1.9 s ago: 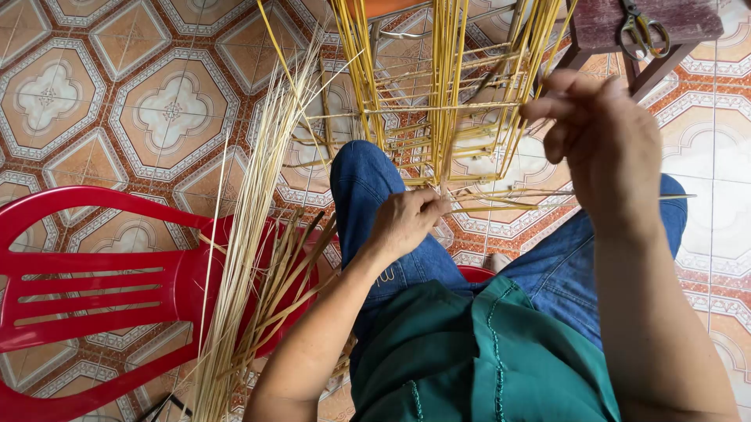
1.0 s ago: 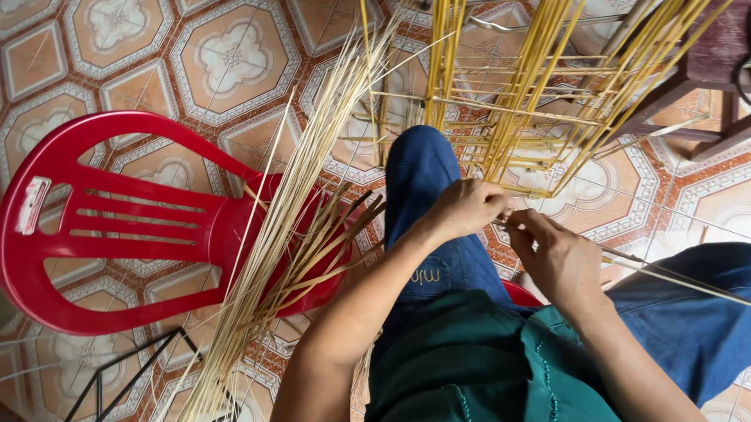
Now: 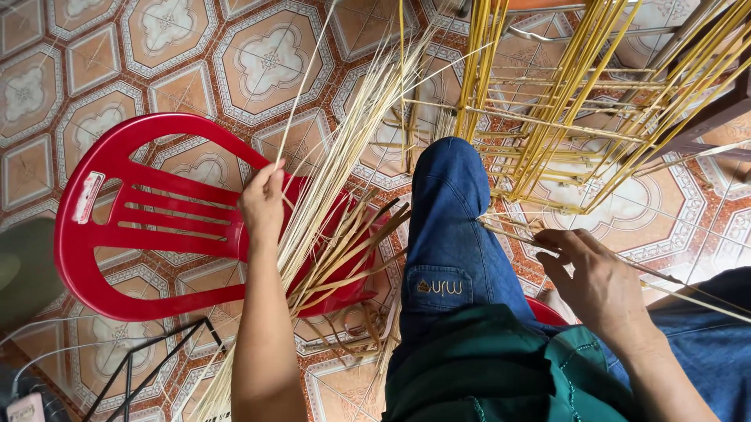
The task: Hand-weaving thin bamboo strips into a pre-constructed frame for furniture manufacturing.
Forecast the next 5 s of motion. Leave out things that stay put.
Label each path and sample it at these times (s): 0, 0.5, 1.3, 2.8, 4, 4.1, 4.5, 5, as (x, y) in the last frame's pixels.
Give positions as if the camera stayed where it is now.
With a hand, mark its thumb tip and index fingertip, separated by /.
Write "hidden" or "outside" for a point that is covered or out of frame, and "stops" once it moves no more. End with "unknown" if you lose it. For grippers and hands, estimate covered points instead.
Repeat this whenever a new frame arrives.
wire frame being woven: (628, 265) (651, 285) (651, 285) (548, 253) (541, 247) (542, 247) (543, 246) (548, 244)
thin pale bamboo strip: (287, 131) (523, 221) (609, 249) (245, 230) hidden hidden hidden hidden
left hand: (279, 174)/(280, 163) (510, 224)/(530, 209) (444, 213)/(468, 210) (242, 217)/(247, 200) (284, 232)/(274, 228) (282, 237)/(274, 237) (298, 229)/(297, 231) (291, 229)/(288, 225)
right hand: (540, 259)/(541, 242) (568, 255)/(575, 216) (749, 256)/(736, 258) (582, 252)/(566, 240) (566, 263)/(553, 251) stops

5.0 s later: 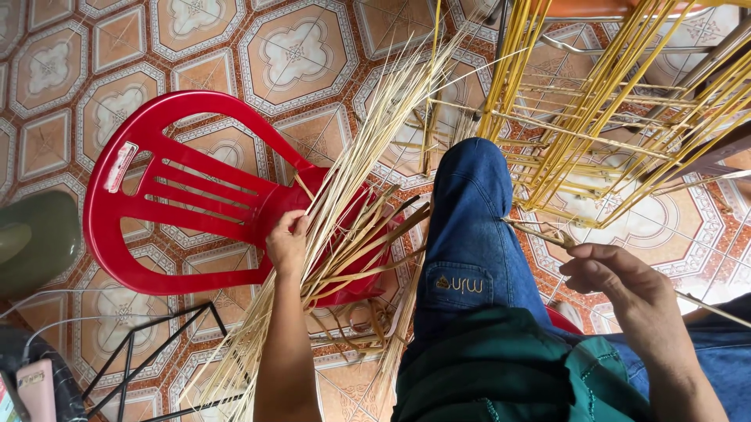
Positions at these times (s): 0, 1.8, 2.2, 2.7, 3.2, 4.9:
wire frame being woven: (577, 246) (691, 286) (691, 286) (691, 286) (691, 286) (704, 282)
flat brown wrapping strip: (556, 236) (587, 245) (587, 245) (587, 245) (587, 245) (627, 252)
thin pale bamboo strip: (310, 211) (430, 247) (462, 329) (482, 275) (494, 264) (559, 228)
left hand: (305, 218)/(303, 215) (307, 217)/(308, 208) (463, 167)/(475, 157) (459, 125)/(455, 96) (451, 115)/(464, 95) (572, 233)/(535, 233)
right hand: (592, 265)/(577, 255) outside (547, 255)/(524, 256) (535, 294)/(522, 305) (542, 301)/(526, 311) unknown

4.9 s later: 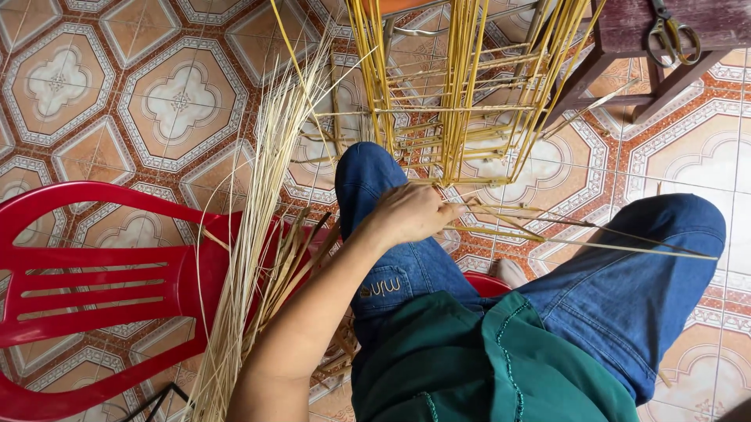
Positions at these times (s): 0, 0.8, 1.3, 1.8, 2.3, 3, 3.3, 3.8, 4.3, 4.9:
flat brown wrapping strip: (505, 217) (518, 189) (585, 176) (474, 220) (506, 236) (485, 212) (520, 248) (485, 245) (508, 240) (487, 241)
thin pale bamboo strip: (452, 209) (408, 82) (361, 107) (374, 124) (364, 137) (362, 144) (362, 145) (358, 142) (362, 143) (364, 142)
left hand: (462, 211)/(435, 219) (513, 213)/(518, 200) (539, 197)/(546, 182) (447, 232)/(453, 210) (458, 233)/(455, 229) (465, 228)/(460, 222) (470, 226)/(458, 222) (453, 239)/(458, 234) (462, 242)/(468, 230) (470, 225)/(461, 228)

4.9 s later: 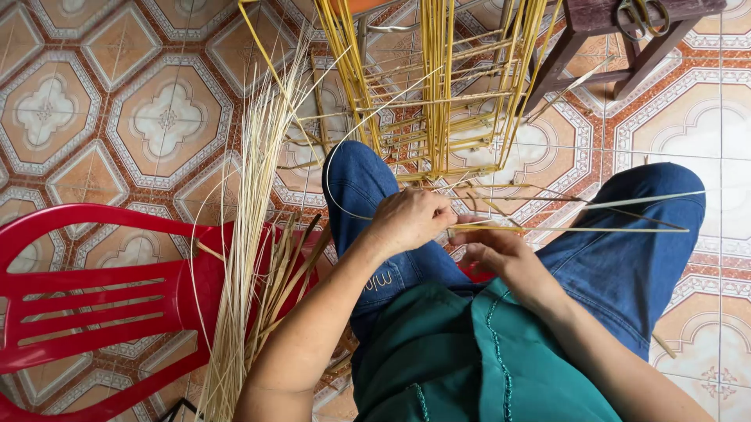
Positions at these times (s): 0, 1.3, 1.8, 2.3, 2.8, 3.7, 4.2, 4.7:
flat brown wrapping strip: (469, 231) (492, 241) (540, 274) (494, 250) (476, 241) (481, 241) (523, 257) (518, 201)
left hand: (452, 217)/(444, 220) (456, 201)/(484, 196) (450, 227)/(466, 218) (460, 215)/(454, 213) (450, 236)/(464, 224) (456, 235)/(470, 220) (469, 213)/(459, 227) (470, 218)/(462, 221)
right hand: (471, 248)/(458, 241) (500, 242)/(486, 252) (524, 220)/(494, 223) (522, 242)/(502, 242) (485, 250)/(478, 258) (493, 249)/(485, 256) (530, 231)/(500, 244) (624, 224)/(557, 224)

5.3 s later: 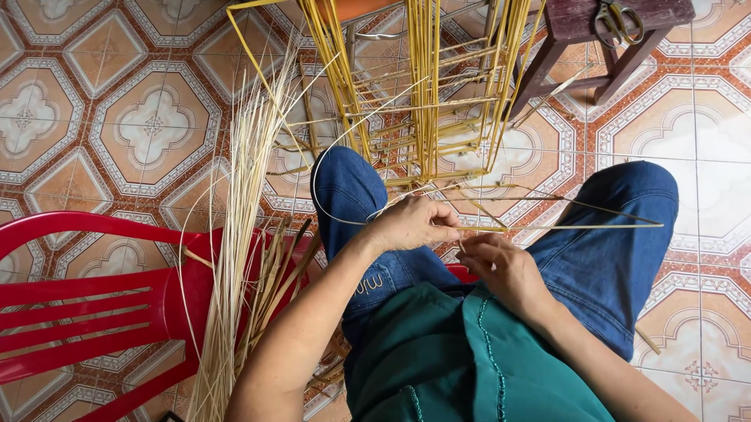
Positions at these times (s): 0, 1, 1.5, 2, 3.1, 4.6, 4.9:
wire frame being woven: (522, 213) (522, 210) (507, 212) stops
flat brown wrapping strip: (462, 246) (495, 257) (490, 265) (481, 264) (517, 264) (475, 298) (475, 298)
thin pale bamboo strip: (326, 149) (335, 140) (388, 210) (299, 206) (330, 217) stops
thin pale bamboo strip: hidden hidden hidden hidden (216, 232) (561, 264) (517, 260)
left hand: (456, 238)/(455, 228) (398, 233)/(390, 221) (384, 225)/(353, 222) (273, 192)/(249, 196) (227, 254)/(224, 258) (500, 308)/(506, 286) (329, 212)/(361, 204)
right hand: (466, 260)/(463, 250) (512, 295)/(510, 293) (512, 292)/(501, 294) (524, 292)/(516, 291) (591, 307)/(583, 302) (674, 239)/(640, 242) (655, 239)/(626, 240)

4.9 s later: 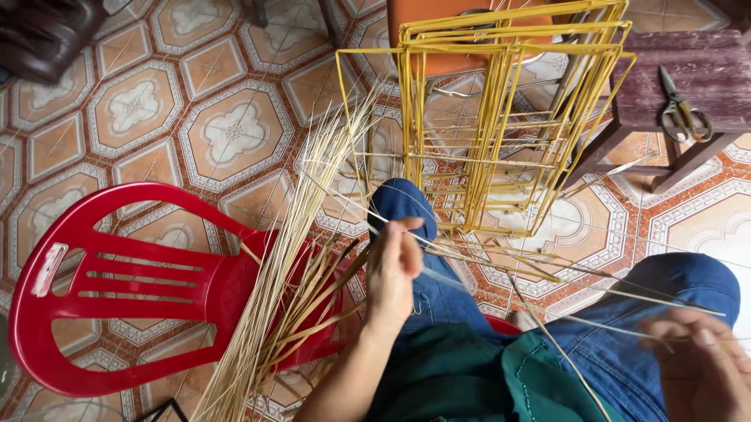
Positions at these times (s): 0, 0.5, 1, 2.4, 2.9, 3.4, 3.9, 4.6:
wire frame being woven: (563, 271) (563, 271) (563, 271) (563, 271) (563, 271) (575, 272) (579, 271) (572, 274)
flat brown wrapping strip: (552, 340) (552, 340) (552, 340) (552, 340) (552, 340) (552, 340) (552, 340) (552, 280)
thin pale bamboo strip: (563, 316) (455, 248) (452, 220) (411, 216) (436, 149) (585, 285) (471, 146) (486, 166)
left hand: (393, 228)/(422, 228) (461, 247)/(492, 234) (465, 233)/(495, 240) (278, 143)/(307, 144) (435, 156)/(437, 140) (508, 275)/(509, 265) (502, 271)/(505, 260) (505, 272)/(513, 268)
right hand: (712, 331)/(679, 325) (524, 292)/(501, 290) (482, 309)/(483, 339) (582, 299)/(582, 305) (720, 327)/(713, 320) unknown

